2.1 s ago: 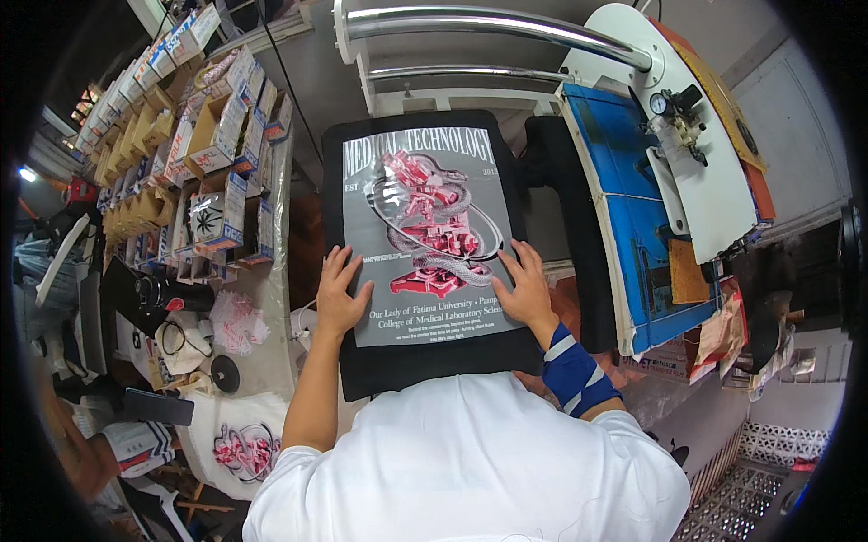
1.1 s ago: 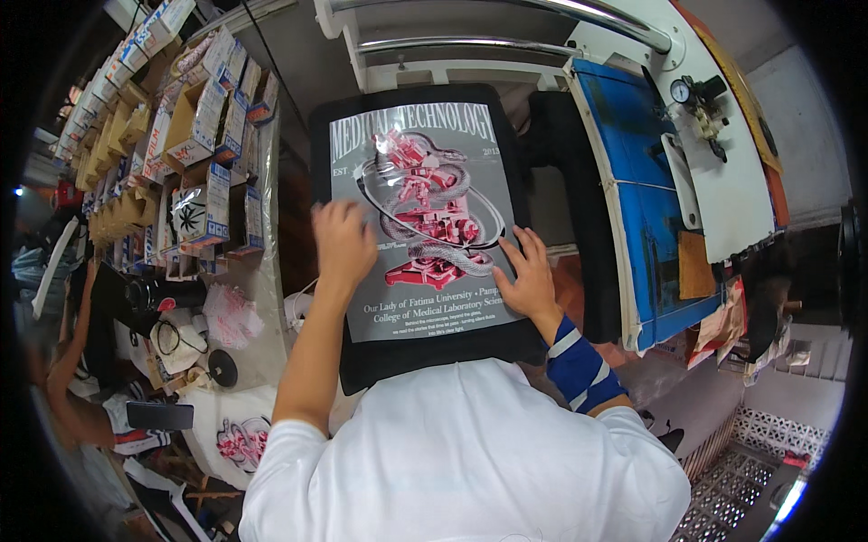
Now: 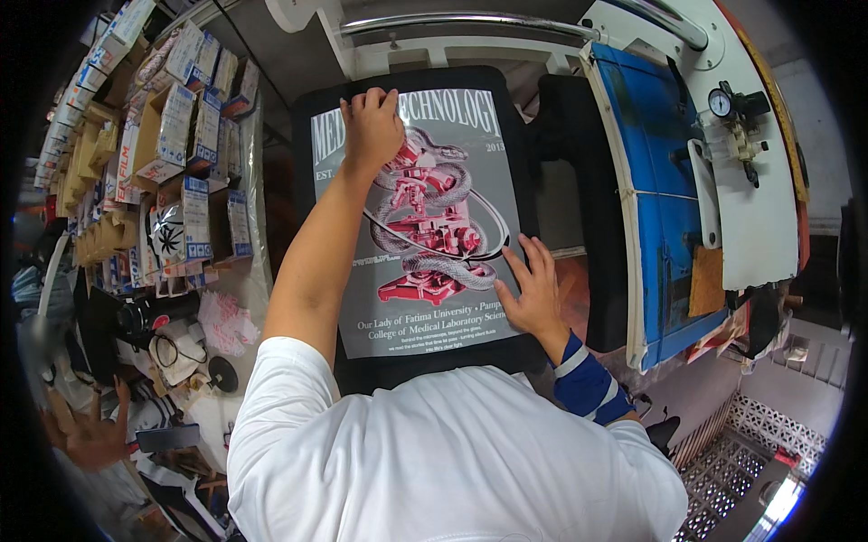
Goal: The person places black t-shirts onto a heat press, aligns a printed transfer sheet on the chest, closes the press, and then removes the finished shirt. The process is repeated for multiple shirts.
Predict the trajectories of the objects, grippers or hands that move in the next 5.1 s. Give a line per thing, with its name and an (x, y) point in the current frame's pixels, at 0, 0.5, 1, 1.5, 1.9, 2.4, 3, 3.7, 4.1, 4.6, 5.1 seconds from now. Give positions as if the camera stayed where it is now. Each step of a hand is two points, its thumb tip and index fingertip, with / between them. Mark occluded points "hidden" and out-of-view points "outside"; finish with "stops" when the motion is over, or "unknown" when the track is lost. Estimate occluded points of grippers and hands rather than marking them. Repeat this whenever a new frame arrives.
left hand: (394, 115)/(395, 93) (320, 97)/(310, 87) (283, 145)/(292, 145) (271, 153)/(264, 131) (271, 150)/(264, 132) (265, 155)/(261, 136) (274, 176)/(270, 163) (340, 264)/(333, 247) (308, 265)/(313, 262) (290, 322)/(289, 306) (291, 329)/(297, 316)
right hand: (500, 284)/(506, 249) (532, 130)/(533, 128) (526, 105)/(522, 105) (545, 105)/(544, 106) (518, 108)/(511, 114) (536, 103)/(533, 105) (529, 131)/(535, 124) (506, 238)/(512, 223) (545, 235)/(538, 235) (572, 272)/(570, 266) (564, 281)/(552, 280)

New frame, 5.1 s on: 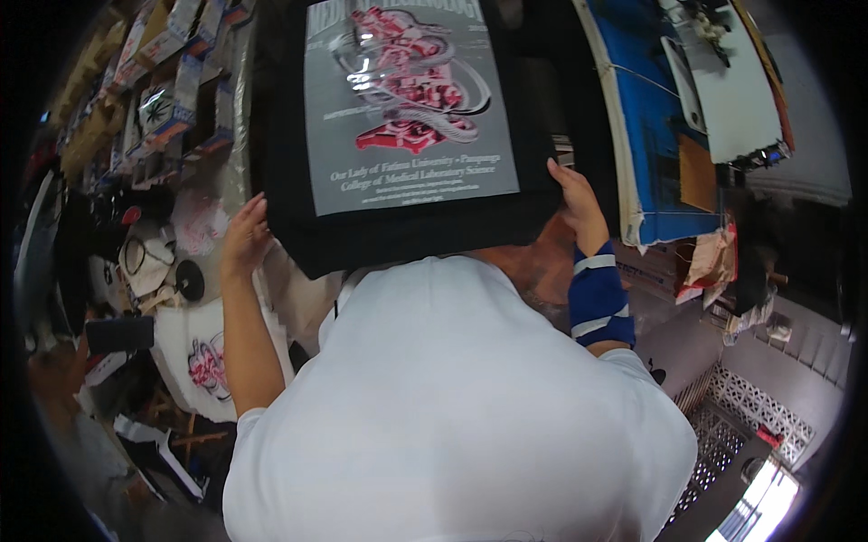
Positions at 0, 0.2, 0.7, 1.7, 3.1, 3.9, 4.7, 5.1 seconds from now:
black t-shirt: (410, 119) (408, 112) (406, 113) (407, 119) (408, 117) (511, 62) stops
blue and white heat press head: (678, 88) (678, 88) (678, 88) (678, 88) (678, 88) (682, 99) (591, 88) (472, 80)
left hand: (262, 205)/(271, 196) (274, 212)/(283, 206) (277, 209)/(276, 201) (317, 194)/(312, 181) (261, 207)/(263, 193) (424, 205)/(429, 192) (368, 207)/(361, 199) (309, 285)/(307, 281)
right hand: (550, 163)/(538, 165) (556, 174)/(543, 175) (549, 173)/(550, 172) (500, 184)/(505, 172) (571, 170)/(570, 164) (705, 157)/(726, 163) (629, 152)/(671, 137) (467, 146)/(582, 64)

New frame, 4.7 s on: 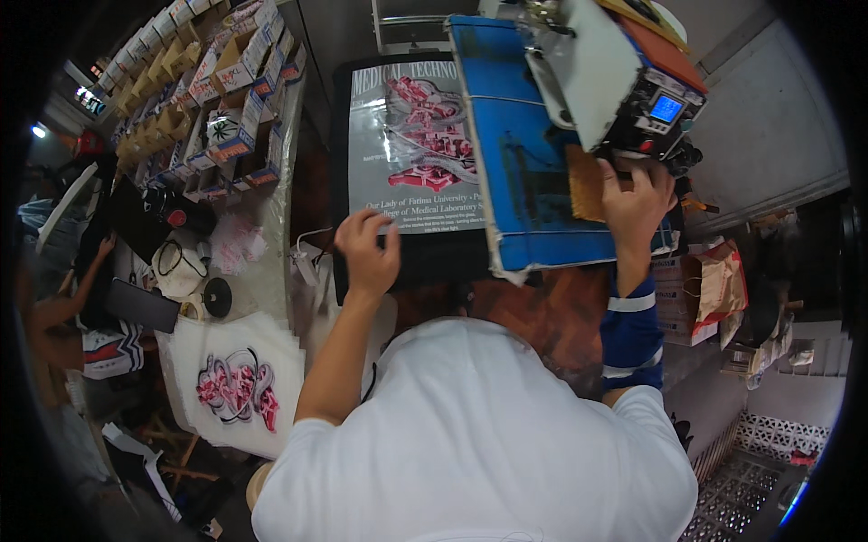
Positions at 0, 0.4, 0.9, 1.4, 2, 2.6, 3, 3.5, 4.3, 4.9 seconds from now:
blue and white heat press head: (570, 129) (475, 128) (445, 129) (429, 106) stops
black t-shirt with print: (573, 152) (573, 152) (573, 152) (573, 152) (684, 193) (649, 315) (648, 328) (650, 290) (588, 158) (587, 174)
left hand: (393, 232)/(388, 225) (332, 313)/(331, 311) (420, 364)/(416, 359) (557, 257)/(558, 249) (676, 125)/(665, 123) (644, 328)/(656, 301) (609, 318)/(618, 303) (596, 309)/(608, 289) (511, 44)/(498, 45) (580, 89)/(576, 77)
right hand: (601, 165)/(633, 145) (471, 160)/(534, 84) (409, 163)/(468, 79) (574, 251)/(573, 233) (787, 288)/(765, 272) (671, 322)/(655, 310) (716, 342)/(708, 337) (723, 280)/(719, 269) (656, 79)/(652, 84) (592, 90)/(590, 80)

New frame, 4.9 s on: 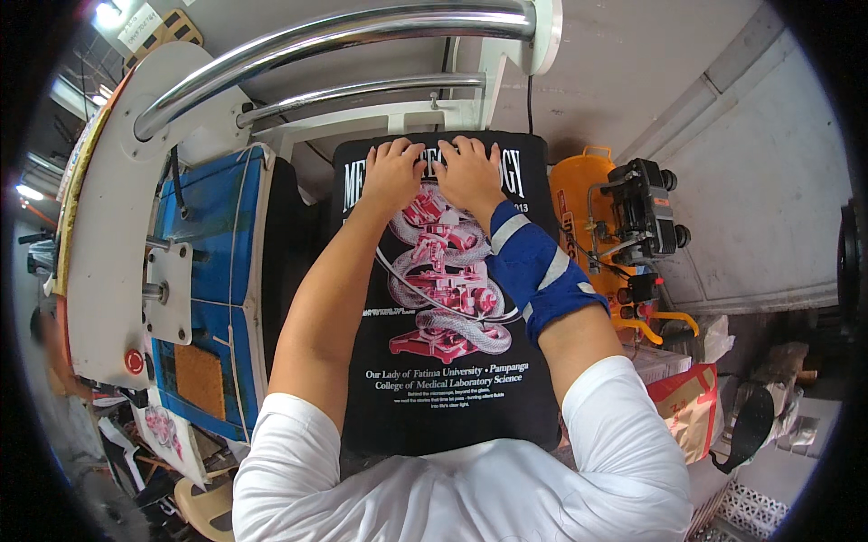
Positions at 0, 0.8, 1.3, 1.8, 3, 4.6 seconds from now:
black t-shirt with print: (445, 287) (444, 291) (451, 297) (449, 302) (448, 299) (452, 309)
left hand: (422, 165)/(420, 145) (366, 160)/(356, 143) (328, 410)/(336, 405) (359, 400)/(351, 385) (386, 456)/(391, 446) (355, 408)/(361, 400)
right hand: (440, 165)/(445, 144) (511, 168)/(525, 146) (573, 395)/(559, 397) (545, 347)/(559, 338) (471, 394)/(474, 388) (543, 414)/(552, 404)

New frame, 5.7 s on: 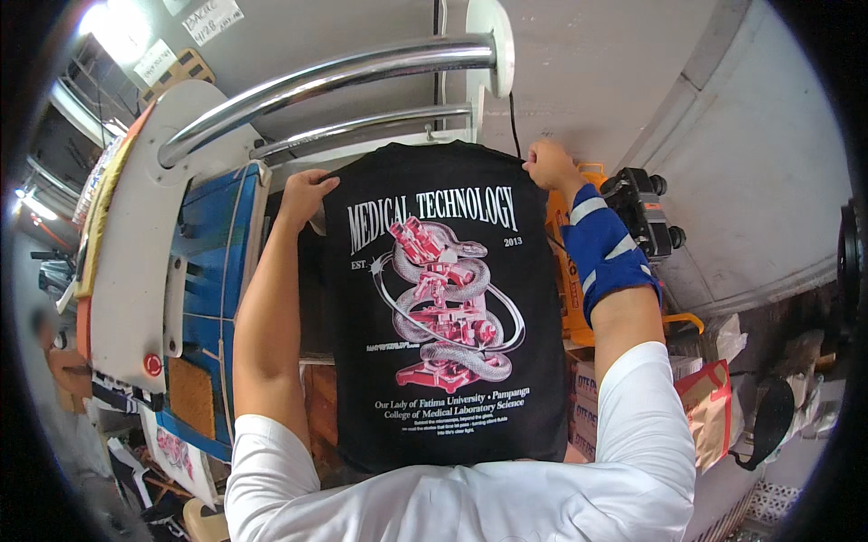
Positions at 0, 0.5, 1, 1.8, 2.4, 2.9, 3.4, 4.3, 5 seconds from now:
black t-shirt with print: (441, 305) (434, 414) outside (437, 487) (428, 297) (441, 311) (442, 320) (446, 322) (441, 337)
left hand: (335, 184)/(330, 179) (148, 307)/(136, 299) (210, 523)/(201, 528) (300, 464)/(292, 456) (259, 181)/(254, 175) (316, 185)/(313, 186) (399, 200)/(396, 186) (410, 203)/(401, 182) (344, 382)/(347, 386)
right hand: (524, 165)/(531, 161) (762, 234)/(768, 215) (728, 503)/(734, 511) (617, 430)/(610, 416) (572, 136)/(572, 127) (536, 158)/(537, 156) (457, 190)/(460, 177) (445, 202)/(452, 176) (570, 361)/(572, 369)

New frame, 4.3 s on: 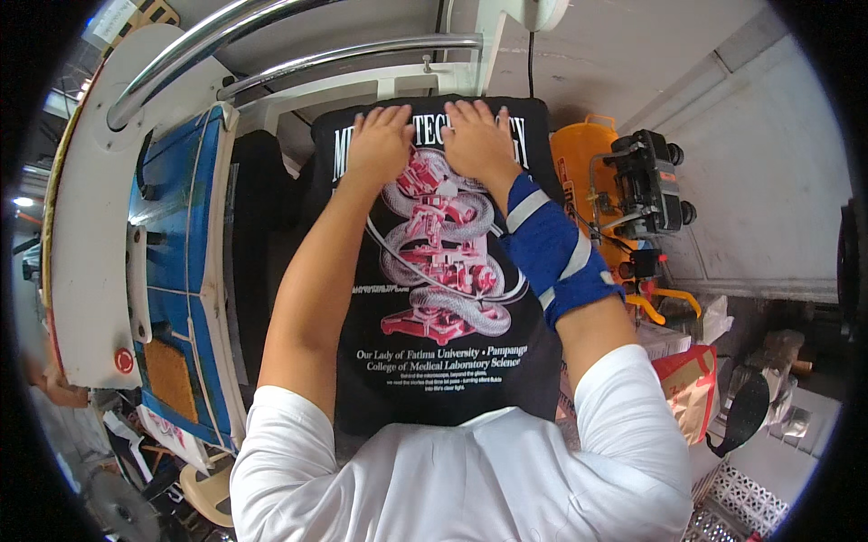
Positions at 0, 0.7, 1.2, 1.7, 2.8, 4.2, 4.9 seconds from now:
blue and white heat press head: (141, 271) (141, 271) (141, 271) (141, 271) (141, 271) (140, 285) (173, 287)
black t-shirt with print: (441, 264) (438, 273) (445, 277) (440, 272) (440, 293) (438, 278) (438, 278)
left hand: (407, 129)/(398, 106) (328, 329)/(331, 332) (317, 322)/(320, 322) (322, 343)/(319, 346) (395, 277)/(373, 240) (127, 358)/(108, 359) (177, 338)/(146, 332)
right hand: (448, 131)/(457, 103) (570, 317)/(569, 324) (577, 317)/(572, 327) (565, 326)/(562, 337) (505, 257)/(533, 222) (418, 382)/(425, 333) (451, 385)/(448, 357)

